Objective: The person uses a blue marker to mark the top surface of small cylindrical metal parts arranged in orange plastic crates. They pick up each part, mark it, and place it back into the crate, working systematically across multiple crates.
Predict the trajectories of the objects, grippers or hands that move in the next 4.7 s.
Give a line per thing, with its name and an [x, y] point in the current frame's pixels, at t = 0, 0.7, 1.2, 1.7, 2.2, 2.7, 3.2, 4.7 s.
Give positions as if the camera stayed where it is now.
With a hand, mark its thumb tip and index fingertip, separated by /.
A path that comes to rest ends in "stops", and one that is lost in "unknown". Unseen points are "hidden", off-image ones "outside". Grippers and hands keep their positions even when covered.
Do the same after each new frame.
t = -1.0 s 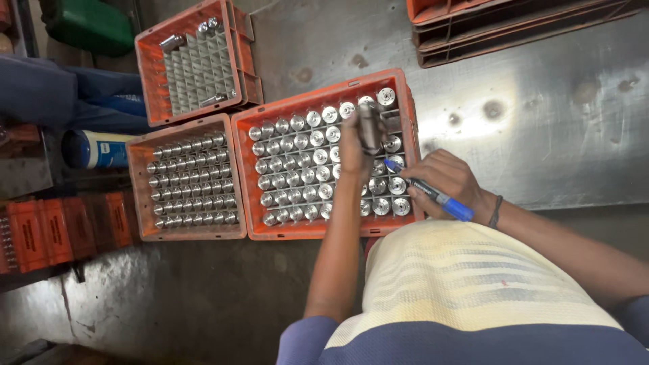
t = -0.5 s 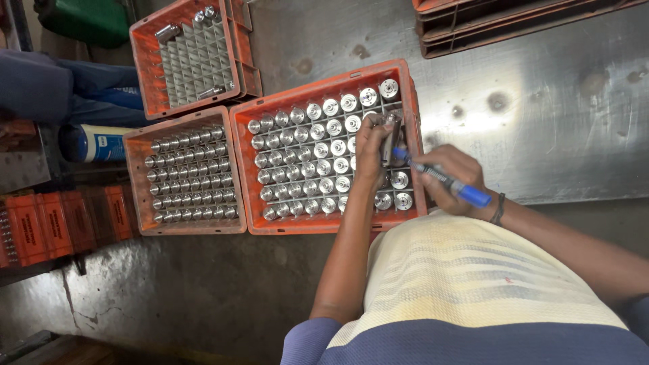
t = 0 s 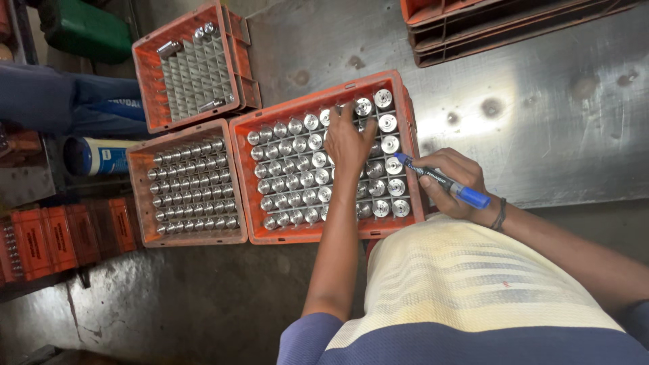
blue marker: [443, 181] [424, 200] [434, 182] [445, 178] [438, 183] [439, 181] [448, 180] [446, 224]
shiny metal cylinder: [363, 106] [376, 147] [358, 119] [361, 113] [364, 106] stops
shiny metal cylinder: [382, 98] [382, 98] [382, 98] [359, 100] [383, 145] [374, 110] [382, 99] [382, 99]
left hand: [376, 123]/[356, 107] [363, 129]/[380, 130] [369, 123]/[356, 115] [375, 100]/[362, 83] [372, 126]/[385, 126] [375, 118]/[365, 98] [360, 179]/[355, 171] [388, 196]/[379, 176]
right hand: [421, 176]/[417, 164] [407, 197]/[400, 186] [415, 179]/[408, 167] [421, 173]/[418, 161] [417, 178]/[413, 166] [420, 176]/[416, 163] [427, 174]/[423, 163] [427, 211]/[428, 199]

